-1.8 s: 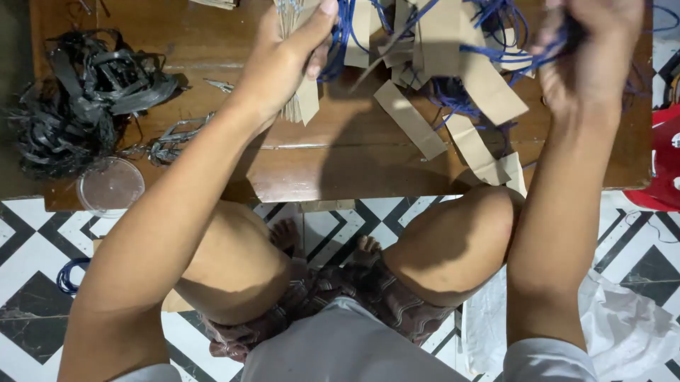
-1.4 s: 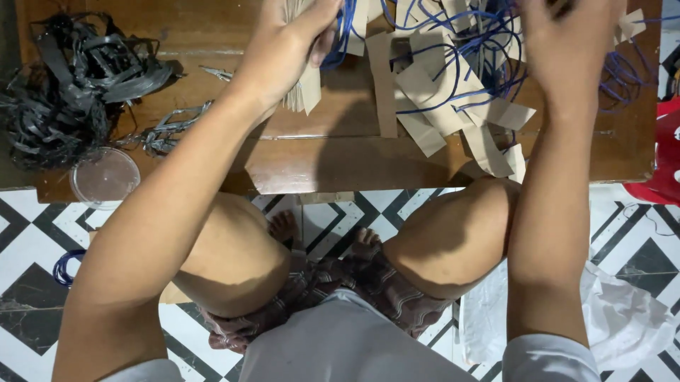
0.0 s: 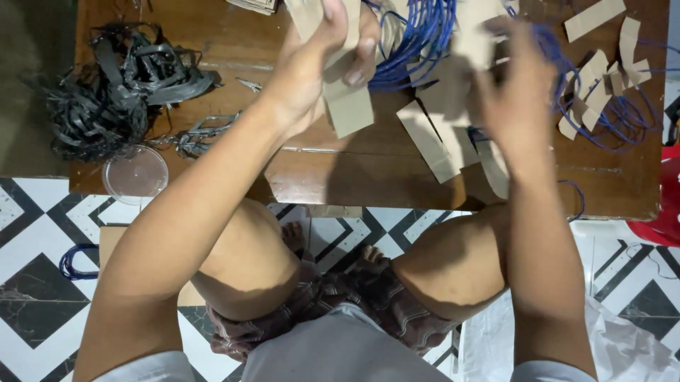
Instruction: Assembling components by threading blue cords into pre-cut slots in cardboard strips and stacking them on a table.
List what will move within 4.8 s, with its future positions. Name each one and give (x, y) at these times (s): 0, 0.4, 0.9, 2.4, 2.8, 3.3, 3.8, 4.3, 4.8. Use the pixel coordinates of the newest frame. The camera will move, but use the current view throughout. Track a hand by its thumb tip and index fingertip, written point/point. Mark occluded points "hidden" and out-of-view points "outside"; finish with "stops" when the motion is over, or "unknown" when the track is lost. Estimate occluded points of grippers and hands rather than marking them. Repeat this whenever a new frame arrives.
stacked bundle of cardboard strips with blue cords: (338, 48) (371, 57) (381, 65) (393, 85) (342, 56) (340, 57) (362, 54) (383, 62) (392, 55)
cardboard strip with blue cord: (459, 74) (438, 73) (398, 81) hidden hidden hidden hidden hidden hidden
cardboard strip with blue cord: hidden hidden hidden hidden (444, 81) (433, 85) (426, 91) (401, 68) hidden
left hand: (341, 15)/(361, 28) (414, 96)/(414, 60) (406, 57)/(423, 58) (429, 76)/(419, 103) (365, 18)/(371, 35) (369, 21)/(374, 41) (404, 48)/(401, 36) (421, 71)/(412, 63) (409, 81)/(407, 34)
right hand: (472, 73)/(480, 29) (437, 103)/(479, 38) (407, 87)/(440, 42) (454, 79)/(438, 85) (424, 117)/(442, 87) (424, 131)/(420, 89) (437, 78)/(480, 16) (396, 96)/(421, 20) (406, 76)/(439, 8)

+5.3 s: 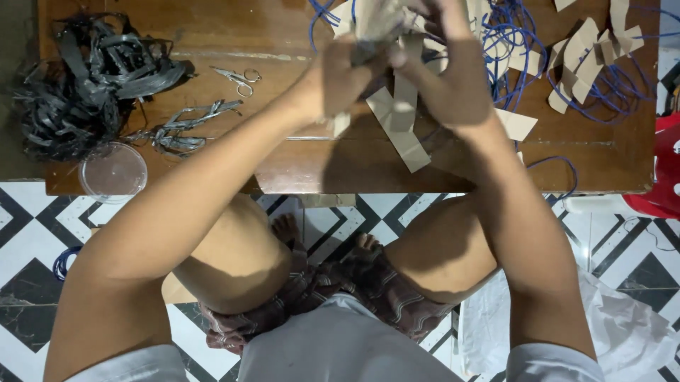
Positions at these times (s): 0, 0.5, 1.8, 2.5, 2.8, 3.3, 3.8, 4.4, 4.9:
stacked bundle of cardboard strips with blue cords: (372, 45) (337, 41) (384, 53) (301, 34) (310, 32) (301, 30) (366, 46) (372, 31) (357, 35)
cardboard strip with blue cord: (405, 90) (404, 83) (403, 50) hidden hidden hidden hidden hidden hidden
flat cardboard strip with blue cord: (398, 129) (398, 129) (398, 129) (398, 129) (387, 132) (366, 66) (403, 59) hidden hidden
left hand: (383, 62)/(388, 64) (371, 27)/(361, 30) (400, 92)/(398, 53) (315, 2)/(323, 28) (312, 1)/(322, 26) outside/(327, 17) (406, 47)/(400, 48) (403, 17)/(398, 34) (387, 33)/(371, 27)
right hand: (389, 56)/(407, 1) (397, 110)/(403, 69) (389, 71)/outside (390, 103)/(401, 81) (383, 138)/(382, 88) (379, 84)/(382, 38) (390, 69)/(405, 16) (414, 35)/outside (435, 45)/outside

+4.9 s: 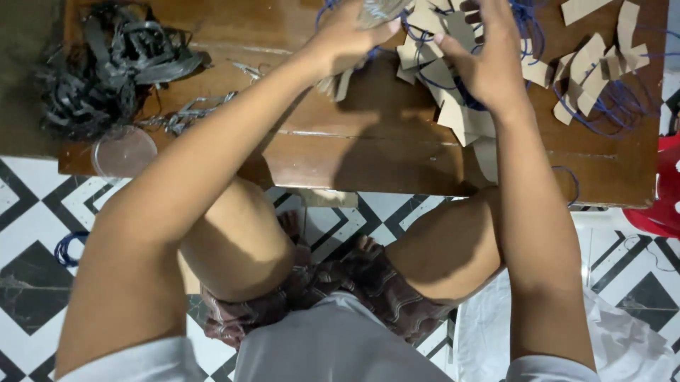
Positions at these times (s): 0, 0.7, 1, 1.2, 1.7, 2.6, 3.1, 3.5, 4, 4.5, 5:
stacked bundle of cardboard strips with blue cords: (367, 27) (336, 18) (332, 14) (344, 16) (370, 31) (366, 30) (365, 23) (359, 32) (363, 38) (357, 40) (355, 38)
tangled bunch of blue cords and cardboard strips: (462, 64) (462, 64) (462, 64) (462, 64) (462, 64) (462, 64) (462, 64) (462, 64) (482, 72) (476, 54) (495, 58)
cardboard strip with blue cord: hidden (437, 20) (428, 10) (415, 26) (388, 46) hidden hidden hidden hidden hidden hidden
cardboard strip with blue cord: hidden hidden hidden hidden hidden (458, 33) (383, 34) (366, 54) hidden hidden hidden
left hand: (396, 25)/(380, 20) (367, 4)/(358, 28) outside/(368, 10) outside (411, 48)/(411, 35) (397, 51)/(390, 40) (383, 0)/(412, 2) (379, 2)/(384, 26) (398, 13)/(391, 36) (392, 16)/(385, 14) (387, 13)/(380, 17)
right hand: (442, 39)/outside (478, 40)/(474, 32) outside outside (467, 16)/outside (521, 9)/(522, 9) (371, 84)/(382, 88) (385, 105)/(390, 87) (498, 80)/(508, 53) (502, 51)/(501, 37) (510, 60)/(508, 50)

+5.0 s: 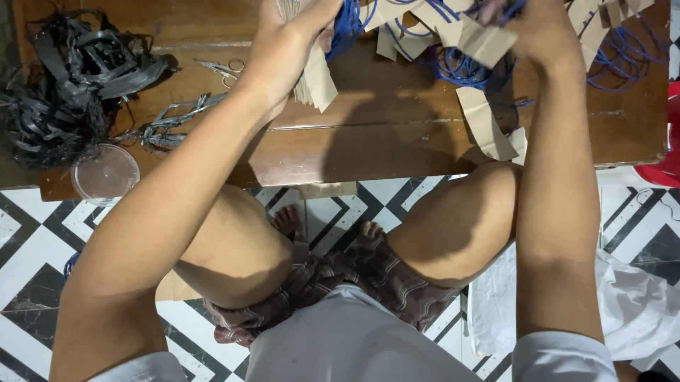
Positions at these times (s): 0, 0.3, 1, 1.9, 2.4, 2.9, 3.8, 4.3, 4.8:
stacked bundle of cardboard strips with blue cords: (306, 34) (306, 31) (302, 31) (300, 24) (298, 28) (299, 25) (349, 46) (359, 57) (379, 59)
tangled bunch of blue cords and cardboard strips: (467, 32) (463, 40) (452, 25) (461, 37) (491, 63) (475, 54) (460, 63) (451, 74) (452, 74)
left hand: (333, 2)/(330, 6) (337, 0)/(339, 7) outside/(325, 16) outside outside (350, 6)/outside (385, 83)/(391, 56) (392, 91)/(396, 79) (396, 98)/(414, 56)
right hand: (489, 30)/(485, 19) (473, 95)/(467, 68) outside outside outside outside outside outside outside

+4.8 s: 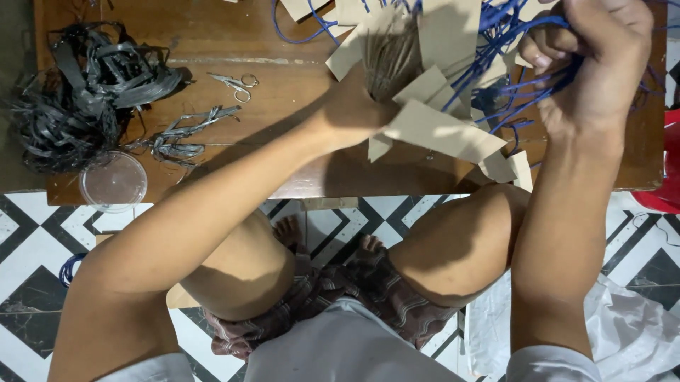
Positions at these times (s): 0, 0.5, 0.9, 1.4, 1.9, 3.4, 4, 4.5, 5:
stacked bundle of cardboard strips with blue cords: (391, 72) (322, 34) (347, 45) (362, 60) (338, 40) (366, 58) (379, 63) (389, 66) (360, 74)
tangled bunch of blue cords and cardboard strips: (462, 90) (483, 104) (445, 91) (429, 84) (380, 80) hidden hidden hidden hidden
left hand: (405, 110)/(425, 72) (364, 29)/(346, 1) (371, 34)/(380, 36) (412, 119)/(417, 72) (372, 28)/(405, 45) (414, 101)/(399, 71) (417, 132)/(414, 50) (415, 136)/(415, 74) (380, 97)/(408, 66)
right hand: outside/(580, 24) (551, 16)/(535, 25) (517, 1)/(511, 26) (490, 6)/(476, 10) (340, 175)/(354, 112) (417, 51)/outside (388, 85)/(413, 6) (387, 87)/(418, 1) (411, 73)/outside

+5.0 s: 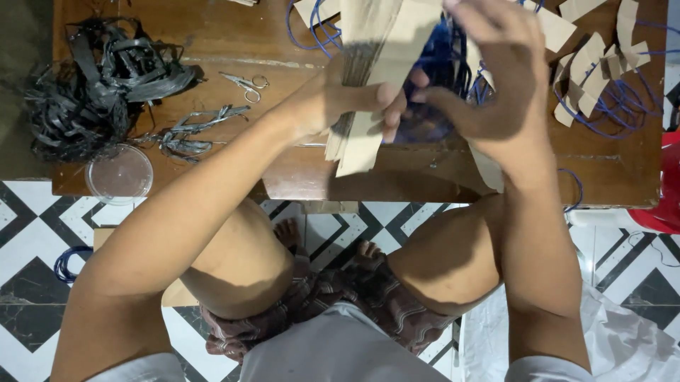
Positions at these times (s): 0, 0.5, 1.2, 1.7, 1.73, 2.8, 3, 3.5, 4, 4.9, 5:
stacked bundle of cardboard strips with blue cords: (372, 80) (397, 84) (405, 90) (335, 56) (332, 58) (336, 55) (365, 75) (378, 79) (374, 77) (413, 143) (414, 149)
curved cardboard strip with blue cord: (484, 161) (484, 161) (484, 161) (484, 161) (484, 161) (428, 106) (405, 116) (398, 97) hidden hidden hidden
left hand: (392, 103)/(418, 74) (419, 148)/(426, 94) (402, 143)/(410, 104) (364, 34)/(356, 53) (354, 23)/(344, 62) (374, 45)/(374, 62) (398, 79)/(393, 84) (404, 125)/(408, 95) (408, 112)/(413, 77) (411, 173)/(410, 170) (411, 179)/(406, 179)
right hand: (420, 81)/(453, 8) (438, 97)/outside (370, 116)/(368, 76) (487, 50)/(511, 18) (485, 57)/(508, 26) (447, 63)/(459, 40) (431, 70)/(452, 50) (418, 65)/(437, 57) (399, 84)/(419, 11) (409, 97)/(431, 127) (419, 88)/(441, 139)

